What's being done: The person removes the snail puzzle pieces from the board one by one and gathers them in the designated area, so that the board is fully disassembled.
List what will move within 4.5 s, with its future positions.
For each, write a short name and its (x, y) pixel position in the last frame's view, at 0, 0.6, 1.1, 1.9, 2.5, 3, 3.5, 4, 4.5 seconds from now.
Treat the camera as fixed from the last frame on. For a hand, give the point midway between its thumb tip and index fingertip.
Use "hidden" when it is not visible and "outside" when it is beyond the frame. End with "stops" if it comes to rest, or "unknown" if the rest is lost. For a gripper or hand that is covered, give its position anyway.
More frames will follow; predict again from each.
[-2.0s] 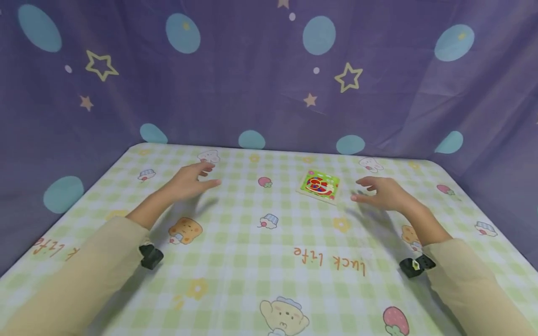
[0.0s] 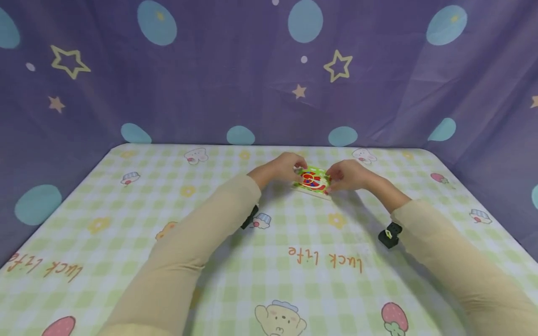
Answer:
wooden snail puzzle board: (313, 182) (311, 183) (305, 186) (288, 206) (281, 218) (275, 230) stops
green puzzle piece with pink flower: hidden hidden hidden hidden (267, 204) (260, 214) stops
green puzzle piece with red tab: (314, 172) (313, 173) (305, 176) (288, 193) (280, 204) (273, 214) stops
left hand: (299, 175) (295, 180) (287, 187) (270, 210) (260, 225) (253, 236) stops
right hand: (321, 183) (319, 185) (312, 190) (297, 208) (288, 221) (282, 232) stops

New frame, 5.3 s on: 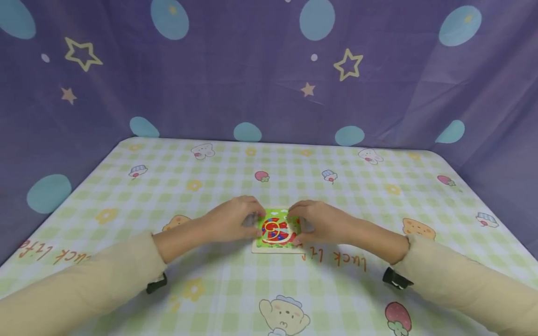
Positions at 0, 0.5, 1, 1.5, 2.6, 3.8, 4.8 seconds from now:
left hand: (257, 226) (259, 221) (259, 217) (260, 213) (258, 209) (260, 207) (251, 205)
right hand: (284, 230) (273, 234) stops

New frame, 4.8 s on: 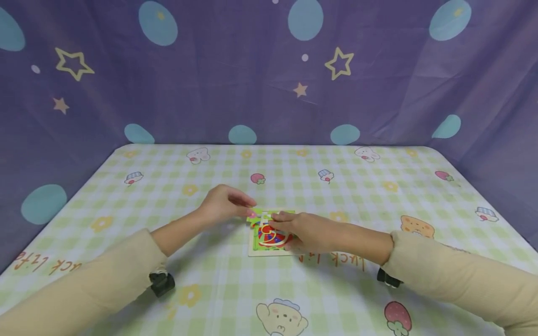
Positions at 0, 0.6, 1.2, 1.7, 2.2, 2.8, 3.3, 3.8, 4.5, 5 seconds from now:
green puzzle piece with pink flower: (255, 218) (226, 221) (200, 221) (191, 215) stops
left hand: (246, 208) (220, 212) (194, 210) (185, 207) (185, 206) (212, 202) (250, 212) (261, 217) (264, 213) (264, 211)

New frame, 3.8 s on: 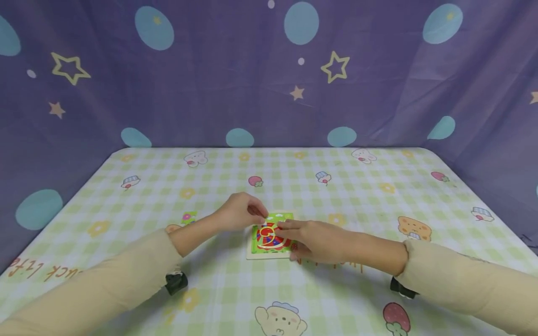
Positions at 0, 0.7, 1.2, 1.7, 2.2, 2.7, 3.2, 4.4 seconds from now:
green puzzle piece with red tab: (272, 218) (273, 217) (274, 218) (276, 218) (274, 219) (250, 217) (219, 218) (214, 219)
left hand: (259, 220) (262, 216) (262, 214) (264, 214) (261, 214) (237, 213) (209, 213) (202, 214)

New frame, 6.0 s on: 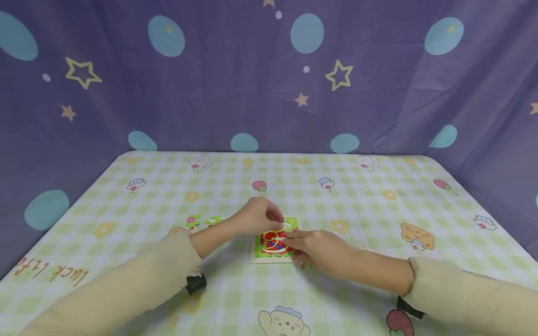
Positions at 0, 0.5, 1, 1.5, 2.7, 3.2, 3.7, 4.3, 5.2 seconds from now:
green puzzle piece with snail eyes: (291, 223) (291, 224) (292, 224) (292, 223) (292, 223) (290, 221) (269, 219) (244, 218) (242, 222)
left hand: (277, 226) (280, 228) (281, 227) (281, 225) (285, 217) (284, 216) (261, 213) (237, 212) (234, 217)

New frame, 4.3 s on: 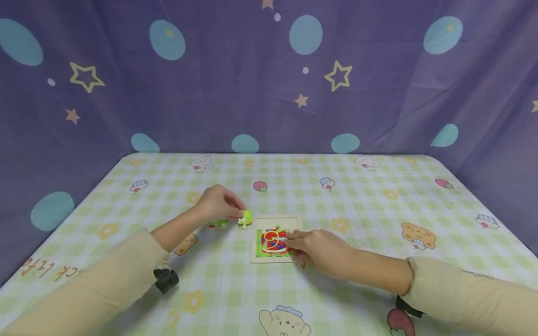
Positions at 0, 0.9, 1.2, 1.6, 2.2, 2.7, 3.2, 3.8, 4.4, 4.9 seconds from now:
left hand: (237, 212) (235, 217) (243, 218) (255, 232) (255, 236) stops

